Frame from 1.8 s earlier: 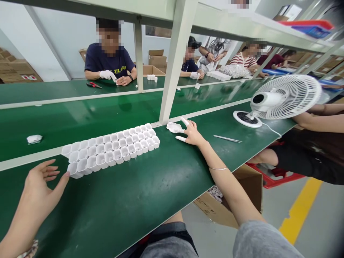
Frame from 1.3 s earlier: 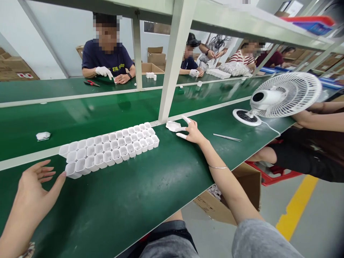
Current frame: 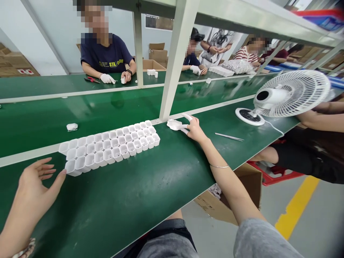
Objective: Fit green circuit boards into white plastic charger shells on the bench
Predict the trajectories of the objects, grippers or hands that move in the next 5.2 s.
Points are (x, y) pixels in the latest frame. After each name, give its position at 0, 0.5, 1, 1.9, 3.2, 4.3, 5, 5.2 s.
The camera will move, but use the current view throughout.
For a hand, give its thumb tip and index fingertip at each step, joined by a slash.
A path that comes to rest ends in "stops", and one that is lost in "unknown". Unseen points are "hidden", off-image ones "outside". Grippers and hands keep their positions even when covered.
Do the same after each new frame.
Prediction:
white plastic charger shell: (63, 148) (63, 148) (63, 148) (65, 151) (64, 177) (71, 180) (74, 182) (74, 182)
green circuit board with white wrap: (72, 127) (72, 127) (72, 127) (72, 127) (70, 168) (79, 173) stops
left hand: (72, 170)/(51, 158) (64, 169)/(46, 159) (63, 170)/(48, 159) (64, 163)/(65, 153) (75, 182)/(53, 174) (86, 184)/(70, 170) (88, 186)/(74, 169) (89, 186)/(75, 170)
right hand: (182, 129)/(179, 129) (184, 128)/(182, 124) (180, 129)/(180, 130) (131, 123)/(128, 121) (84, 175)/(77, 162) (91, 164)/(103, 166) (95, 162)/(105, 169) (96, 159)/(106, 168)

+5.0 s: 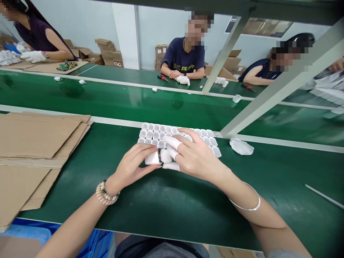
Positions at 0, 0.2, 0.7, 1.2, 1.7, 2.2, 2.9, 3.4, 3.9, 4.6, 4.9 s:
white plastic charger shell: (153, 158) (153, 157) (145, 149) (146, 150) (146, 150) (151, 155) (152, 156) (151, 153) (149, 150) (157, 160) (157, 161)
green circuit board with white wrap: (165, 156) (165, 156) (154, 147) (151, 148) (151, 150) (156, 154) (157, 154) (157, 151) (152, 151) (161, 161) (160, 162)
left hand: (159, 166)/(160, 149) (159, 167)/(160, 150) (152, 157)/(145, 139) (151, 160)/(144, 141) (151, 162)/(145, 148) (154, 166)/(149, 151) (155, 165)/(150, 152) (152, 161)/(151, 152) (151, 162)/(141, 145) (155, 170)/(149, 148) (155, 172)/(151, 147)
right hand: (172, 150)/(176, 160) (175, 148)/(177, 160) (165, 167)/(165, 140) (164, 174)/(163, 155) (163, 174)/(168, 162) (161, 174)/(163, 163) (160, 180)/(158, 171) (159, 178)/(151, 170) (168, 164)/(157, 158) (158, 176)/(155, 164) (159, 177)/(159, 171)

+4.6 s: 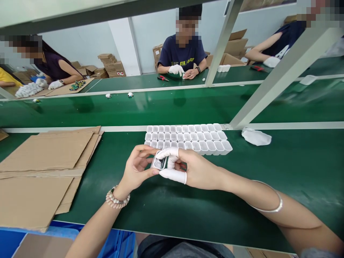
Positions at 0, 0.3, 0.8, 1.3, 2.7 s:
white plastic charger shell: (159, 162) (159, 163) (160, 162) (159, 163) (162, 154)
green circuit board with white wrap: (162, 163) (162, 163) (162, 164) (160, 163) (165, 154)
left hand: (159, 172)/(152, 151) (159, 173)/(153, 150) (159, 173)/(153, 150) (158, 173)/(153, 150) (163, 163)/(157, 147)
right hand: (161, 177)/(158, 166) (163, 178)/(163, 172) (163, 177)/(155, 166) (166, 173)/(157, 159) (162, 163)/(166, 157)

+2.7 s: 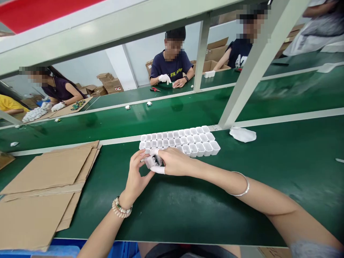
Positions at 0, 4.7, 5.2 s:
white plastic charger shell: (153, 161) outside outside
right hand: (153, 170)/(157, 163) (244, 129)/(245, 129) (245, 131)/(245, 127)

